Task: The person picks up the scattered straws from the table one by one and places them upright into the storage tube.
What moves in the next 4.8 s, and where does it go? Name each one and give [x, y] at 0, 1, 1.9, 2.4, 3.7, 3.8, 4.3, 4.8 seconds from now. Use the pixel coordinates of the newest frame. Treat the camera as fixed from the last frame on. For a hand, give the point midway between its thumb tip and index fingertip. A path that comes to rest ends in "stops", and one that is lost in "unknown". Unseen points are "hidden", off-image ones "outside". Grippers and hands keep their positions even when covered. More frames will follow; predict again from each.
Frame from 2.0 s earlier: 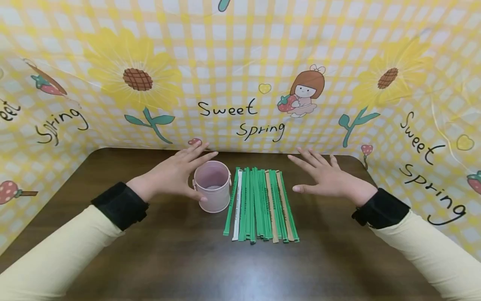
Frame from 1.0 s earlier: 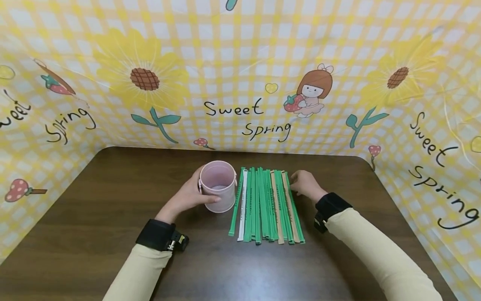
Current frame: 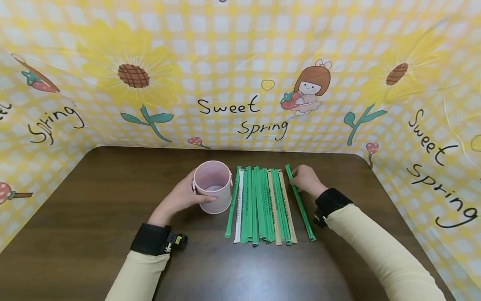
green wrapped straw: [301, 202] [238, 136] [228, 158] [227, 160] [219, 158] stops
tan wrapped straw: [288, 207] [288, 207] [288, 207] [288, 207] [288, 205] [288, 205] [296, 193] [279, 146]
right hand: [283, 176] [238, 119] [224, 150] [221, 154] [274, 182] [274, 181] [280, 172] [274, 130]

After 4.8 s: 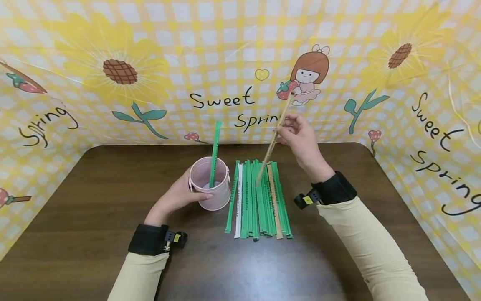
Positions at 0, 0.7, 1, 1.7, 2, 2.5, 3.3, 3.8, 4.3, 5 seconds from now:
tan wrapped straw: [274, 140] [239, 147] [234, 150] [227, 155] [225, 154] [215, 154] stops
green wrapped straw: [283, 200] [283, 200] [283, 200] [283, 200] [283, 200] [283, 200] [283, 200] [285, 198] [287, 196] [285, 171]
right hand: [271, 123] [237, 135] [232, 139] [222, 147] [218, 150] [223, 155] [271, 176] [272, 177] [272, 176] [276, 150]

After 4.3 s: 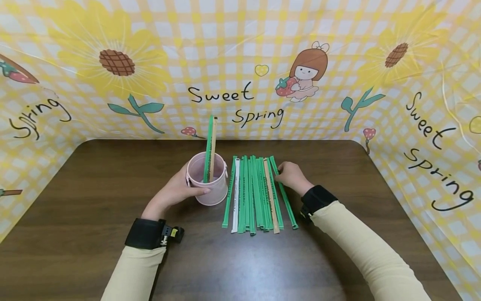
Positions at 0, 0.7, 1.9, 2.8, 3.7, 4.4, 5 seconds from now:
green wrapped straw: [283, 192] [283, 167] [225, 147] [217, 150] stops
right hand: [269, 172] [273, 147] [219, 145] [231, 151] [263, 173] [264, 175] [265, 169]

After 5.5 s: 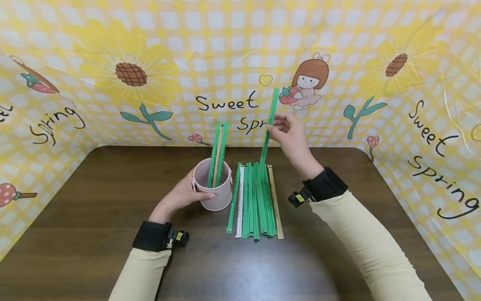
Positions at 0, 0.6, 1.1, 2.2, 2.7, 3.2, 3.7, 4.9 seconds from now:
green wrapped straw: [270, 126] [241, 138] [234, 148] [227, 154] stops
tan wrapped straw: [275, 202] [275, 202] [275, 202] [275, 202] [275, 202] [275, 202] [275, 201] [258, 136]
right hand: [263, 122] [239, 128] [228, 142] [221, 151] [232, 150] [263, 171] [265, 178] [260, 115]

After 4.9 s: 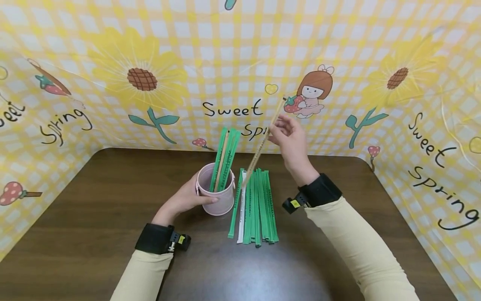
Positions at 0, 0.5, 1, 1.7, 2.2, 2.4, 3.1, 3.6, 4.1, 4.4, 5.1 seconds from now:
tan wrapped straw: [264, 142] [244, 145] [237, 156] [232, 160] stops
green wrapped straw: [271, 206] [271, 206] [271, 206] [271, 206] [271, 206] [271, 206] [271, 206] [279, 204] [275, 165] [261, 124] [239, 137]
right hand: [265, 121] [243, 132] [233, 145] [227, 152] [225, 155] [230, 156] [262, 184] [266, 185] [268, 143] [264, 110] [236, 126]

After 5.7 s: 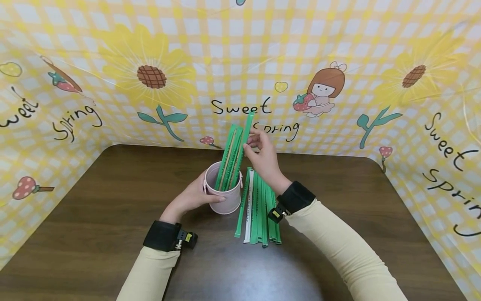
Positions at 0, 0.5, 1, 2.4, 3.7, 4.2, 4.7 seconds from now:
green wrapped straw: [242, 150] [239, 155] [236, 160] stops
green wrapped straw: [274, 207] hidden hidden [281, 206] [277, 146] [250, 139] [241, 155]
right hand: [239, 138] [235, 149] [232, 155] [266, 183] [275, 123] [249, 119] [237, 142]

